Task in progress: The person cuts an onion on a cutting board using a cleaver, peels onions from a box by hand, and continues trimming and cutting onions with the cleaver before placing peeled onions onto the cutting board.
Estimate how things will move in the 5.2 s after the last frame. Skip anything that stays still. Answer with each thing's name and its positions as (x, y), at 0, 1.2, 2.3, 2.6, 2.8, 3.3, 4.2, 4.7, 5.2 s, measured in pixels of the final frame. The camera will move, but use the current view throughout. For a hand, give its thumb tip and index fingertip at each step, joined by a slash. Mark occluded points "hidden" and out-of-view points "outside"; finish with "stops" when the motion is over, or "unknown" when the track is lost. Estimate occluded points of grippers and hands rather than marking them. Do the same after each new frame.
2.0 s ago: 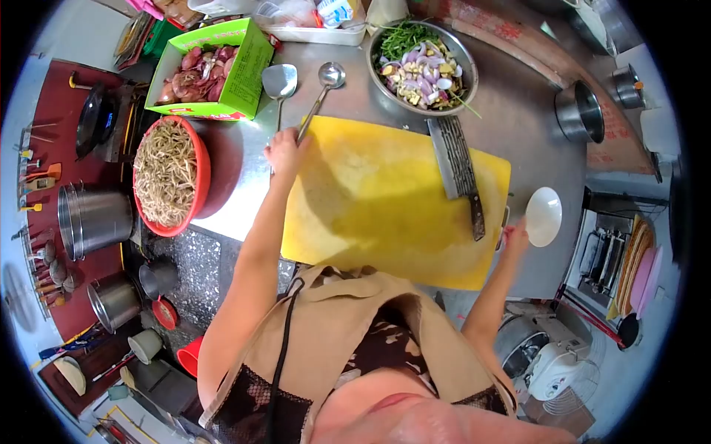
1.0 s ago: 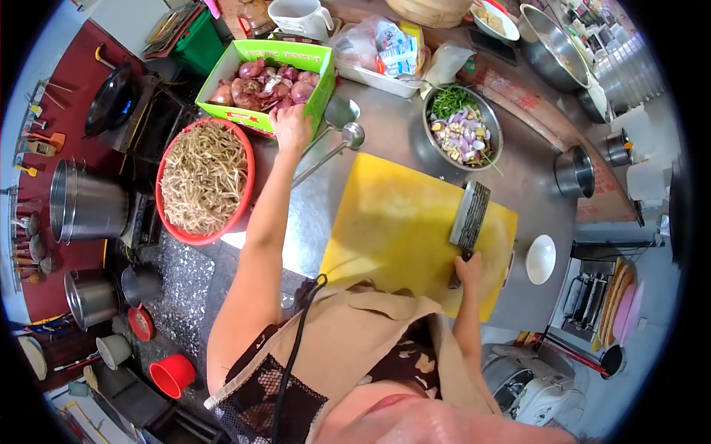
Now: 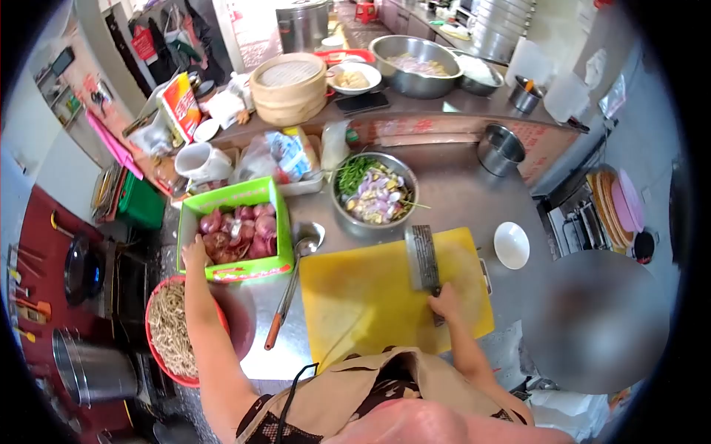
cleaver with dark handle: (424, 266) (363, 302) (355, 301) (336, 288) (343, 282) (347, 313) (345, 287) (409, 270) (407, 267)
red onion: hidden (344, 302) (346, 302) (344, 304) (324, 315) stops
onion end slice: hidden hidden hidden (355, 286) (353, 294) (358, 288) (358, 288) (358, 288) (338, 300)
left hand: (203, 256)/(197, 238) (356, 311)/(340, 296) (355, 312)/(335, 289) (355, 313)/(329, 297) (327, 313)/(306, 317) (320, 311)/(309, 311) (326, 313)/(308, 311) (318, 311)/(308, 312) (316, 314)/(311, 310)
right hand: (430, 298)/(444, 290) (398, 322)/(397, 316) (387, 325)/(386, 322) (371, 310)/(370, 307) (371, 307)/(371, 303) (378, 343)/(378, 339) (369, 317)/(372, 316) (411, 302)/(417, 282) (343, 310)/(331, 304)

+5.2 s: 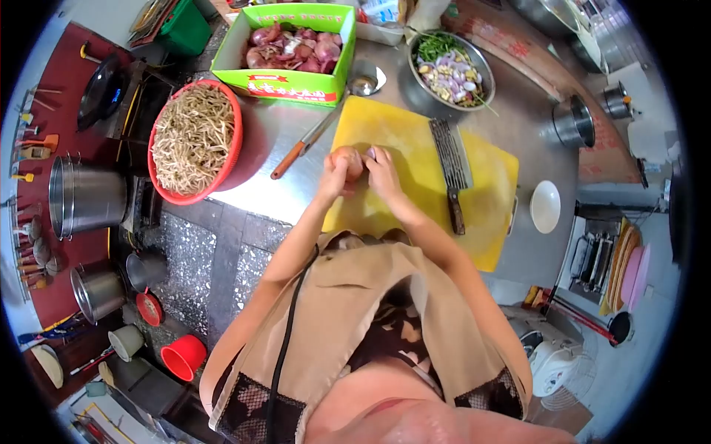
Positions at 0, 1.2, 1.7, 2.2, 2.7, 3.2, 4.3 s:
red onion: (347, 163) (318, 115) (307, 43) (309, 40) (308, 47) (292, 48) (271, 46)
left hand: (344, 155)/(337, 153) (319, 119)/(304, 108) (305, 60)/(283, 32) (293, 40)/(294, 35) (267, 48)/(274, 38) (278, 27)/(278, 24) (244, 41)/(246, 35)
right hand: (371, 167)/(361, 155) (303, 26)/(310, 8) (305, 47)/(314, 34) (304, 47)/(314, 37) (308, 54)/(316, 39) (293, 56)/(303, 39) (267, 52)/(283, 34)

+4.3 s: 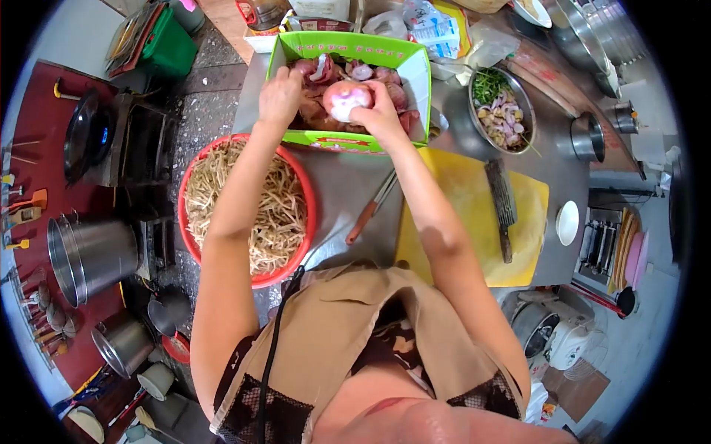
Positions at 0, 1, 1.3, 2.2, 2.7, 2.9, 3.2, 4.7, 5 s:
red onion: (348, 101) (362, 97) (364, 94) (357, 99) (361, 100) (362, 101) (364, 99) stops
left hand: (296, 84)/(298, 76) (305, 87)/(304, 81) (344, 91)/(342, 85) (297, 96)/(296, 92) (343, 100)/(341, 88) (342, 101)/(342, 92) (346, 103)/(343, 95) (352, 87)/(349, 85) (307, 86)/(307, 79)
right hand: (347, 111)/(358, 84) (365, 107)/(370, 82) (361, 105)/(371, 83) (358, 116)/(363, 82) (355, 116)/(369, 85) (355, 117)/(370, 85) (355, 116)/(372, 86) (355, 112)/(370, 84) (357, 113)/(373, 79)

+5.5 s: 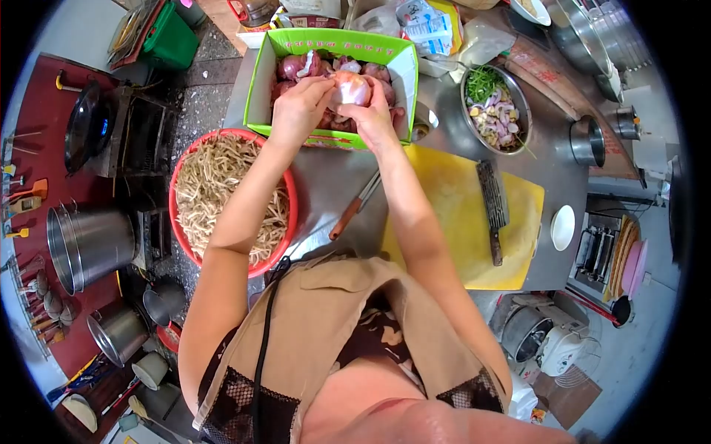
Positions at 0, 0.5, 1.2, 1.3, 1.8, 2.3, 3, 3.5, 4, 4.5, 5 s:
red onion: (350, 91) (340, 98) (338, 98) (343, 97) (345, 97) (345, 94) (360, 90) (361, 90) (352, 94) (368, 89) (367, 90)
left hand: (332, 91)/(333, 83) (300, 79)/(299, 73) (298, 85)/(303, 71) (321, 94)/(328, 78) (324, 90)/(323, 85) (298, 85)/(300, 70) (335, 92)/(340, 84) (338, 87)/(335, 83) (299, 85)/(304, 75) (347, 94)/(343, 90) (320, 83)/(321, 79)
right hand: (338, 109)/(355, 77) (336, 116)/(346, 79) (336, 113)/(344, 80) (336, 111)/(343, 81) (339, 113)/(347, 79) (344, 108)/(354, 77) (368, 83)/(361, 76) (367, 83)/(375, 79) (364, 84)/(355, 79) (376, 82)/(375, 78) (383, 79)/(362, 76)

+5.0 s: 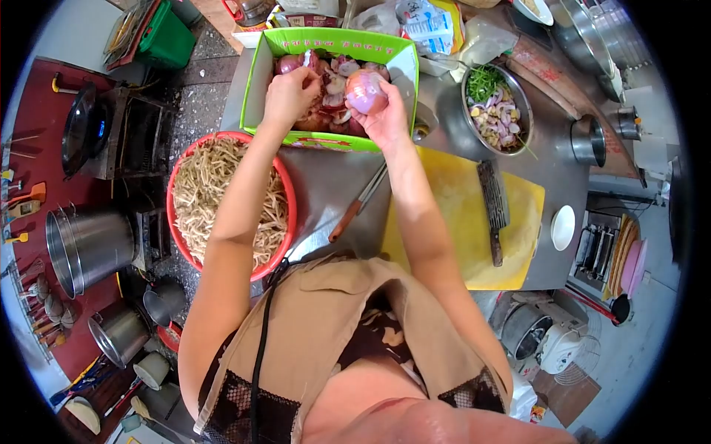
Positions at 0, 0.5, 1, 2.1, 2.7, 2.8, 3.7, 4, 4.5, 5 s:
left hand: (318, 84)/(319, 81) (349, 93)/(347, 86) (327, 76)/(330, 79) (332, 79)/(332, 79) (340, 89)/(339, 82) (337, 89)/(335, 84) (339, 95)/(338, 89) (335, 87)/(331, 85) (348, 91)/(348, 82) (333, 79)/(338, 82)
right hand: (383, 81)/(361, 77) (373, 83)/(375, 78) (387, 80)/(363, 77) (382, 77)/(353, 83) (360, 92)/(366, 72) (358, 94)/(363, 73) (361, 107)/(371, 74) (365, 112)/(372, 75) (381, 95)/(368, 74) (389, 100)/(370, 76)

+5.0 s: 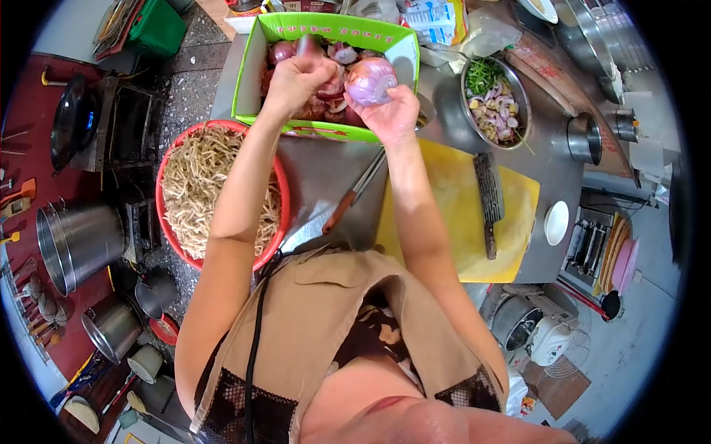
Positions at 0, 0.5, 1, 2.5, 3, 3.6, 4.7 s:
red onion: (370, 82) (363, 82) (362, 78) (353, 81) (355, 82) (353, 80) (348, 76)
left hand: (331, 66)/(337, 70) (366, 96)/(365, 55) (340, 77)/(339, 66) (309, 67)/(309, 63) (334, 80)/(334, 72) (316, 67)/(317, 70) (293, 70)/(296, 51)
right hand: (390, 90)/(370, 64) (392, 65)/(351, 68) (356, 81)/(367, 64) (342, 101)/(364, 66) (342, 98)/(364, 69) (343, 99)/(366, 67) (345, 89)/(360, 69)

